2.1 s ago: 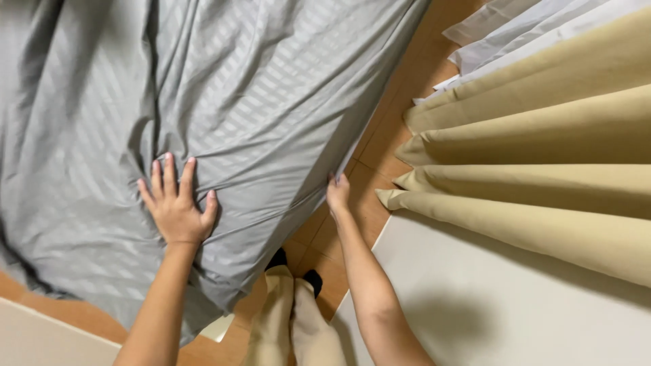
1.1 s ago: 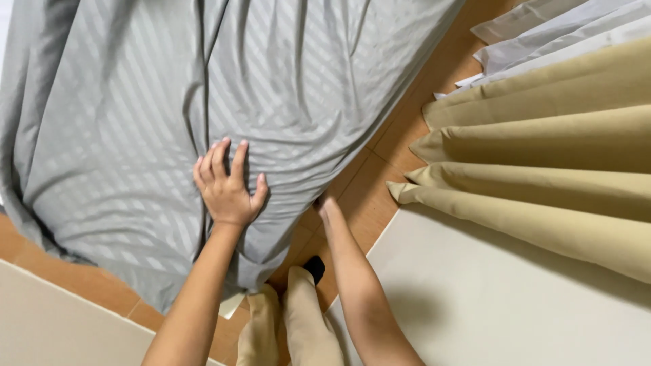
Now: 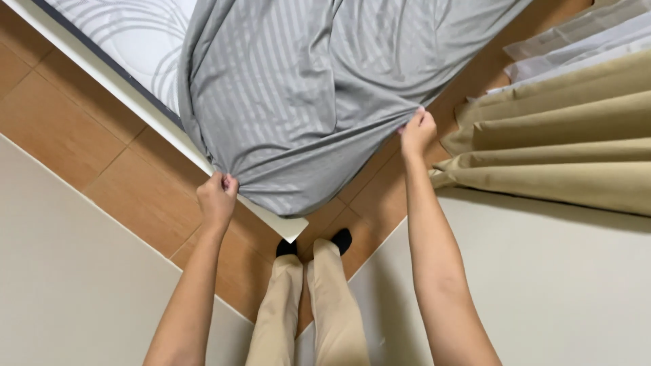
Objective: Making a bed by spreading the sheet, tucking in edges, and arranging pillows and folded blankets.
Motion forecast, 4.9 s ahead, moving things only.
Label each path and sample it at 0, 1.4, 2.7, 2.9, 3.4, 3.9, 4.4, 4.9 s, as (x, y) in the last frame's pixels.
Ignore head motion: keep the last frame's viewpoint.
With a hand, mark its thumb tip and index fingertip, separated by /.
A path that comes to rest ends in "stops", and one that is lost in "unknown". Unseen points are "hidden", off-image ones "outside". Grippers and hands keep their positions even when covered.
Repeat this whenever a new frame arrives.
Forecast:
gray striped fitted sheet: (320, 86) (301, 115) (329, 46) (353, 31) outside (344, 8) outside outside
left hand: (231, 175)/(227, 183) (241, 189)/(242, 188) (421, 34)/(419, 29) outside outside outside outside outside
right hand: (416, 109)/(406, 120) (316, 214)/(320, 208) (409, 105)/(401, 105) (409, 105)/(404, 105) (434, 86)/(422, 86) (433, 100)/(418, 100) (458, 62)/(441, 66) (470, 51)/(464, 51)

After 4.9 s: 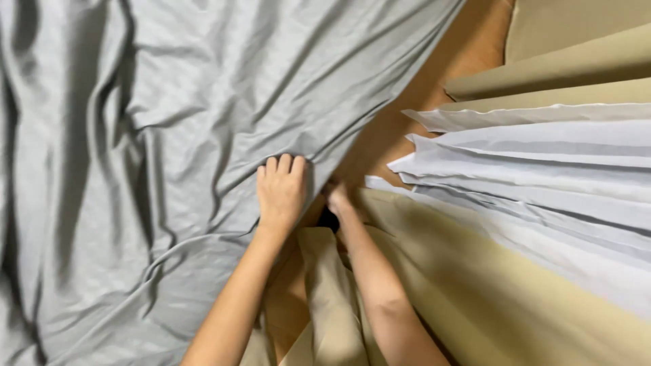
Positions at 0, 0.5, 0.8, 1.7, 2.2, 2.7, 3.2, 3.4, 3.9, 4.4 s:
gray striped fitted sheet: (178, 147) (192, 133) (194, 132) (166, 154) (164, 188) (160, 176) (169, 171) (171, 178) (142, 175) (131, 128)
left hand: (302, 174)/(297, 165) (300, 154)/(288, 155) (298, 152)/(288, 153) (289, 244)/(286, 230) (261, 228)/(266, 218) (250, 220)/(253, 212) (243, 234)/(250, 219) (245, 237)/(255, 219) (255, 242)/(265, 226) (323, 195)/(325, 188)
right hand: (324, 178)/(321, 173) (332, 168)/(319, 165) (329, 163)/(314, 161) (314, 151)/(296, 153) (310, 183)/(292, 179) (310, 180)/(289, 175) (287, 196)/(268, 190) (279, 199)/(263, 194) (297, 201)/(276, 193) (331, 145)/(326, 134)

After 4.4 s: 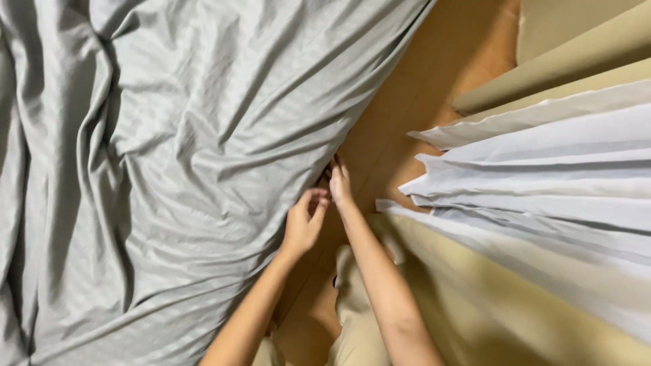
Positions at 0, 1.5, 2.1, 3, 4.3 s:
gray striped fitted sheet: (168, 153) outside outside outside outside
left hand: (322, 201)/(325, 195) outside outside outside outside
right hand: (335, 160)/(333, 151) (426, 15)/(425, 22) outside outside outside

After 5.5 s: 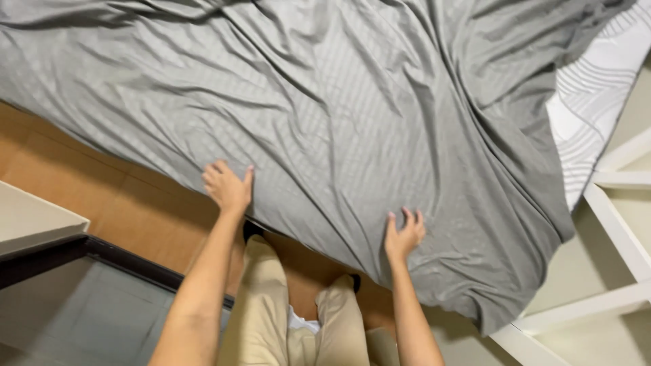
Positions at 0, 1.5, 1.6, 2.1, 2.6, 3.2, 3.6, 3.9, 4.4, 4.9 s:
gray striped fitted sheet: (325, 127) (343, 100) (354, 103) (385, 113) (418, 114) (435, 109) (445, 69) (440, 60) (436, 61) (434, 52)
left hand: (249, 167)/(219, 164) (381, 120)/(369, 86) (399, 132)/(390, 89) (402, 135)/(388, 86) (468, 134)/(461, 86) (458, 120)/(457, 88) (444, 115)/(450, 88) (438, 118)/(447, 90) (435, 121)/(445, 92) (439, 118)/(449, 89)
right hand: (391, 216)/(410, 211) (482, 130)/(489, 123) (525, 142)/(542, 132) (577, 128)/(579, 127) (538, 139)/(569, 129) (536, 156)/(562, 145) (572, 201)/(604, 204) (564, 196)/(564, 196) (576, 165)/(551, 172) (634, 116)/(639, 118)

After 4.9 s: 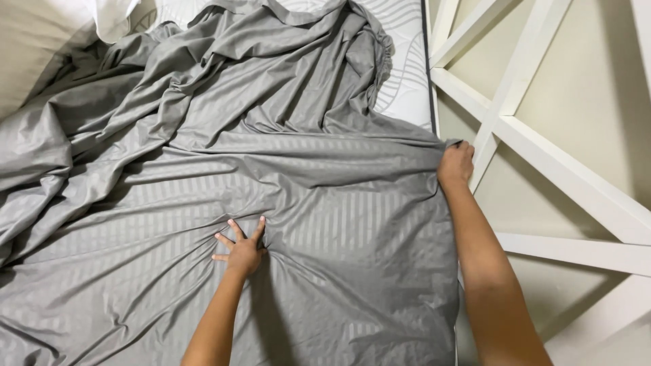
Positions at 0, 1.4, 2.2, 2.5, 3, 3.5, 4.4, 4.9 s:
gray striped fitted sheet: (229, 198) (243, 190) (256, 186) (251, 190) (254, 221) (248, 262) (260, 267) (268, 233)
left hand: (266, 253)/(264, 220) (311, 191)/(290, 157) (253, 172)/(250, 170) (258, 172)/(256, 173) (259, 182)/(252, 175) (274, 282)/(254, 262) (332, 284)/(328, 250) (345, 254)/(334, 204)
right hand: (447, 155)/(453, 153) (448, 143)/(445, 128) (450, 143)/(451, 140) (443, 135)/(466, 128) (335, 251)/(346, 225) (446, 275)/(457, 274) (373, 247)/(384, 224) (406, 202)/(444, 179)

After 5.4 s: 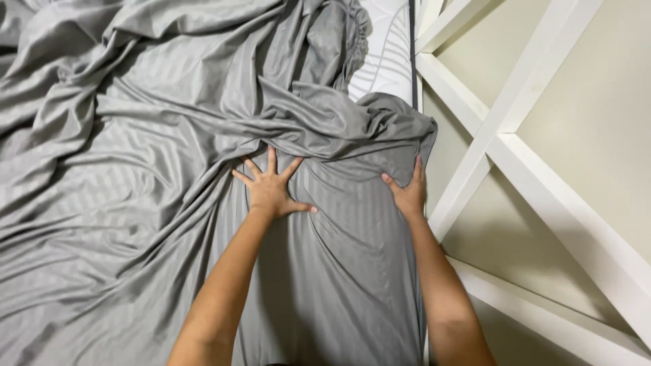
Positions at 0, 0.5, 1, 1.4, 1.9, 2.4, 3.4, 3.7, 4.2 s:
gray striped fitted sheet: (209, 178) (213, 164) (237, 184) (200, 153) (198, 146) (224, 109) (223, 56) (190, 58) (167, 128)
left hand: (314, 214)/(301, 155) (315, 211)/(302, 153) (311, 209)/(298, 149) (285, 150)/(265, 112) (225, 70)/(222, 69) outside outside outside outside
right hand: (383, 175)/(421, 155) (380, 153)/(408, 164) (388, 220)/(414, 215) (360, 142)/(378, 128) (380, 71)/(381, 71) (371, 30)/(393, 26) outside outside outside

